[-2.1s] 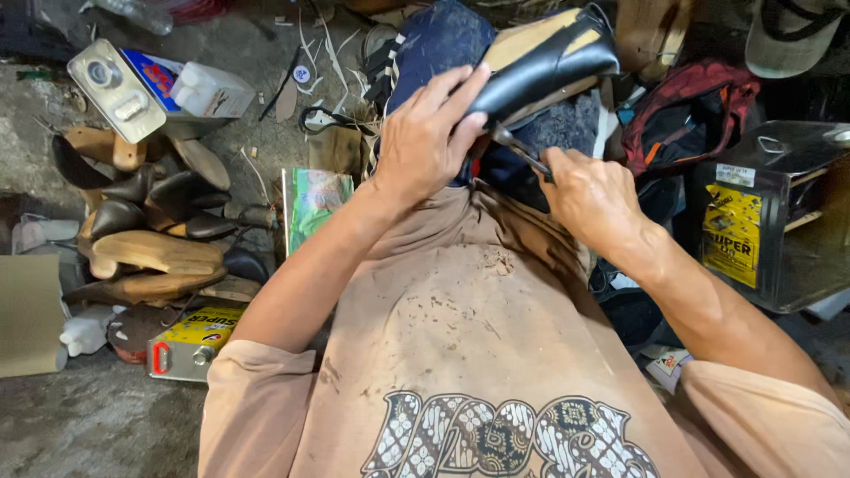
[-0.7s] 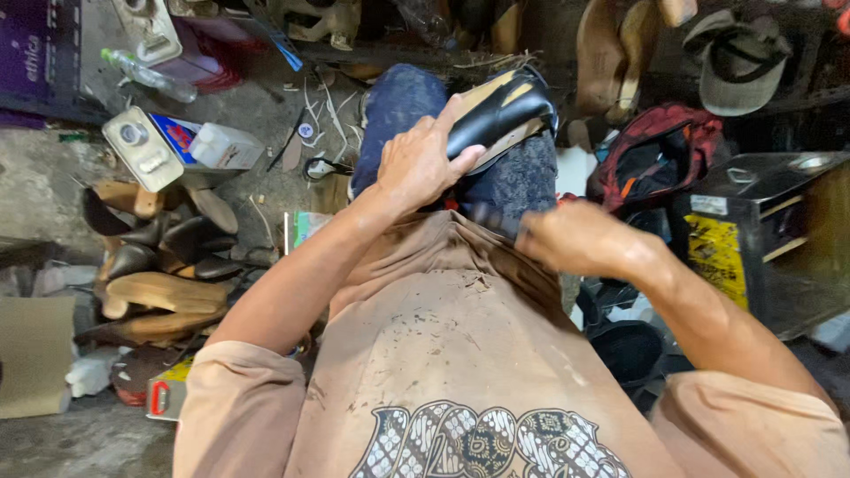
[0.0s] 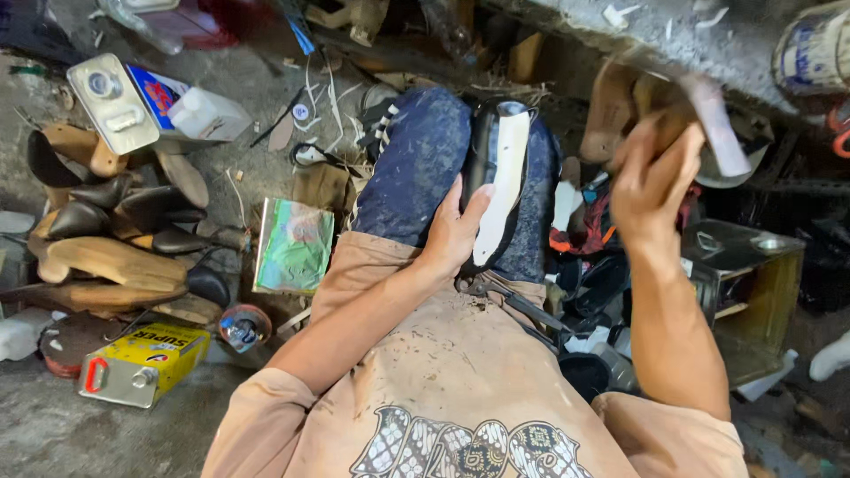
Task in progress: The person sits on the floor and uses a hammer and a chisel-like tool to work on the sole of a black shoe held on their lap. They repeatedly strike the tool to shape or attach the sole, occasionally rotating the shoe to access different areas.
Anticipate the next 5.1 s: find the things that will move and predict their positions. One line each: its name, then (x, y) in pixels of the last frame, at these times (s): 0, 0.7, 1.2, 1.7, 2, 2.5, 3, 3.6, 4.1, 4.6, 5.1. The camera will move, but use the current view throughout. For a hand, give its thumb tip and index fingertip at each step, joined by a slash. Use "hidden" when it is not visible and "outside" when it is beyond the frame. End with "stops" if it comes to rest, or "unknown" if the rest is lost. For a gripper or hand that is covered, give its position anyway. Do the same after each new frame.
black shoe on wooden last: (497, 183) (495, 174) (497, 174) (487, 180) (493, 179) (508, 166) (499, 170) (491, 169) (478, 178) (464, 180) (470, 175)
wooden-handled hammer: (691, 122) (540, 146) (532, 199) (530, 221) (543, 244) (538, 272) (589, 266) (509, 225) (452, 245) (407, 251) (482, 234)
left hand: (487, 187)/(462, 173) (488, 188)/(480, 189) (495, 196)/(481, 169) (492, 220)/(460, 168) (498, 228)/(469, 165) (502, 229)/(475, 156) (488, 258)/(471, 170) (448, 221)/(453, 171) (444, 223)/(442, 175) (435, 226)/(425, 200) (447, 221)/(441, 176)
right hand: (646, 128)/(648, 128) (520, 158)/(527, 165) (511, 200)/(518, 202) (512, 225)/(522, 224) (511, 237)/(525, 233) (507, 259)/(517, 244) (563, 256)/(564, 254) (485, 224)/(497, 219) (467, 240)/(463, 232) (435, 236)/(433, 231) (475, 230)/(502, 224)

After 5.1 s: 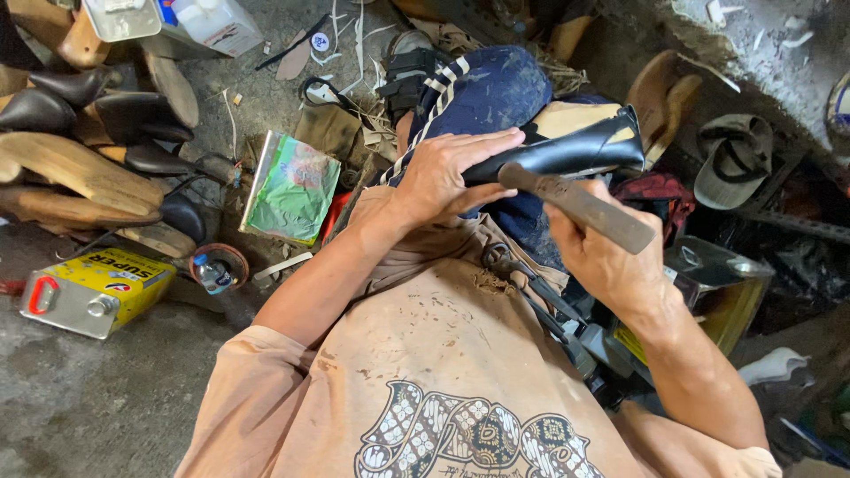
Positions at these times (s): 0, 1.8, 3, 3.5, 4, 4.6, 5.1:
black shoe on wooden last: (558, 143) (598, 152) (590, 225) (576, 220) (565, 165) (583, 158) (531, 151)
wooden-handled hammer: (574, 207) hidden (841, 102) stops
left hand: (517, 188)/(524, 138) (573, 205)/(587, 124) (558, 252)/(532, 184) (583, 268)/(635, 178) (547, 207)/(629, 126) (565, 203)/(648, 116) (521, 175)/(506, 73)

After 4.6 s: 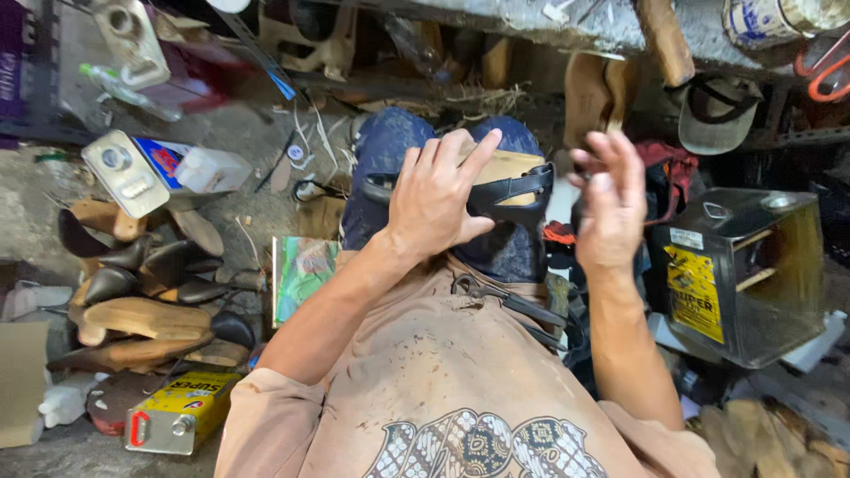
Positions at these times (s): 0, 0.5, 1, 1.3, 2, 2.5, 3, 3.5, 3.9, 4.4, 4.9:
black shoe on wooden last: (471, 183) (392, 203) (420, 189) (437, 189) (445, 174) (464, 170) (445, 174) (447, 177) (447, 161) (450, 147) (463, 158)
metal lasting pincers: (510, 308) (510, 308) (510, 308) (510, 308) (510, 301) (532, 291) (472, 251) (467, 244) (461, 222) (463, 209) (468, 221)
left hand: (483, 224)/(497, 133) (381, 227)/(334, 160) (417, 225)/(409, 205) (428, 222)/(423, 192) (462, 214)/(469, 183) (479, 181)/(483, 172) (422, 207)/(418, 173) (425, 210)/(423, 186) (421, 190)/(420, 158) (422, 178)/(422, 145) (423, 208)/(430, 151)
right hand: (583, 179)/(592, 142) (449, 241)/(468, 181) (466, 206)/(472, 166) (477, 196)/(485, 160) (518, 309)/(526, 295) (517, 304)/(503, 298) (474, 266)/(475, 247) (470, 266)/(475, 246) (473, 250)/(477, 245) (469, 233)/(477, 218) (479, 238)/(484, 230)

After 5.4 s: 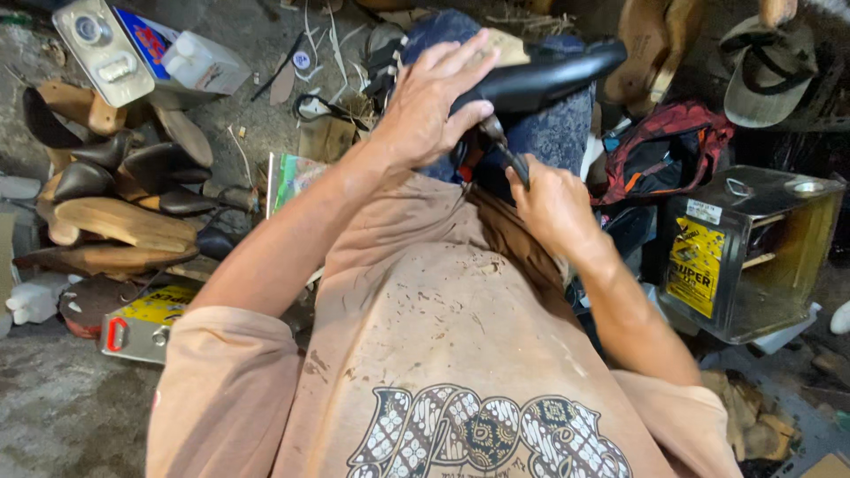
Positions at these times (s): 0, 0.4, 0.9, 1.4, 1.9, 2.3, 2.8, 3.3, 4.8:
black shoe on wooden last: (521, 77) (526, 92) (521, 91) (517, 85) (523, 91) (535, 87) (524, 87) (544, 80) (551, 88)
metal lasting pincers: (511, 157) (526, 157) (498, 145) (542, 161) (563, 138) (557, 153) (578, 140) (577, 127) (559, 151)
left hand: (486, 110)/(495, 52) (477, 106)/(491, 69) (455, 131)/(484, 68) (480, 124)/(495, 66) (484, 126)/(503, 78) (491, 128)/(518, 84) (506, 114)/(514, 58) (507, 107)/(526, 56) (533, 119)/(545, 66)
right hand: (514, 179)/(524, 183) (518, 189)/(547, 132) (497, 171)/(506, 131) (560, 185)/(558, 154) (572, 161)/(591, 133) (570, 185)/(577, 160) (581, 157)/(597, 150) (582, 152)/(600, 132) (567, 171)/(586, 167)

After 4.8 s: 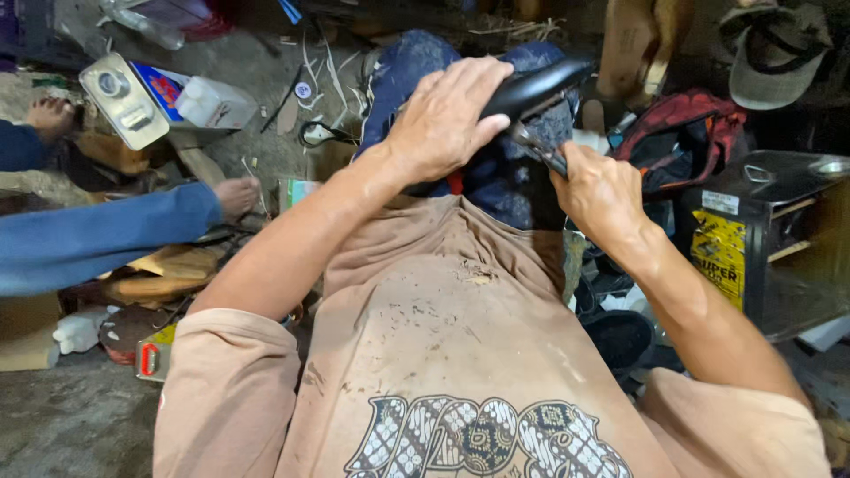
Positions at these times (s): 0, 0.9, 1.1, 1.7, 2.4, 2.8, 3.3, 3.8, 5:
black shoe on wooden last: (518, 90) (520, 84) (523, 87) (502, 97) (478, 99) (478, 100) (482, 108) (473, 108) (487, 99)
metal lasting pincers: (542, 151) (542, 134) (538, 147) (532, 250) stops
wooden-handled hammer: outside outside outside outside outside (588, 87) (557, 120) (572, 102) (493, 131)
left hand: (504, 123)/(509, 70) (500, 106)/(513, 64) (504, 117)/(516, 68) (515, 105)/(521, 63) (497, 102)/(522, 74) (493, 103)/(518, 82) (492, 112)/(514, 92) (492, 109)/(510, 89) (512, 58)/(507, 66)
right hand: (552, 170)/(572, 165) (546, 149)/(567, 147) (539, 163)/(559, 172) outside outside (563, 94)/(560, 80) (533, 125)/(533, 107) (545, 106)/(558, 104) (469, 137)/(483, 126)

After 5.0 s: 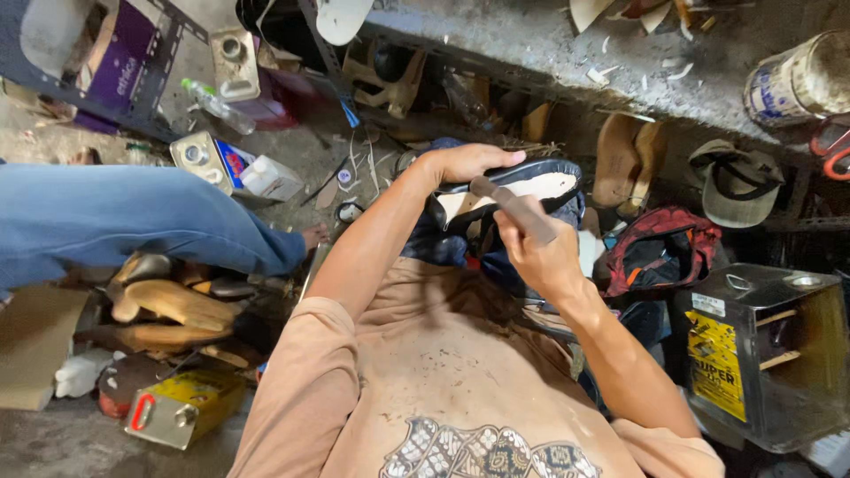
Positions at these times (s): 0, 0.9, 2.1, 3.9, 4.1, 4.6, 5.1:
black shoe on wooden last: (507, 193) (509, 194) (517, 241) (491, 195) (474, 182) (444, 192) (450, 196)
wooden-handled hammer: (515, 212) (541, 209) (661, 254) hidden (703, 96) stops
left hand: (529, 164)/(523, 170) (518, 164)/(524, 171) (492, 275)/(494, 220) (486, 221)/(488, 222) (447, 181)/(477, 166) (398, 170)/(459, 151) (405, 172)/(469, 156)
right hand: (500, 213)/(509, 207) (525, 212)/(537, 210) (636, 252)/(631, 255) (682, 88)/(705, 66) (606, 138)/(619, 112) (545, 178)/(549, 170) (555, 176)/(553, 169)

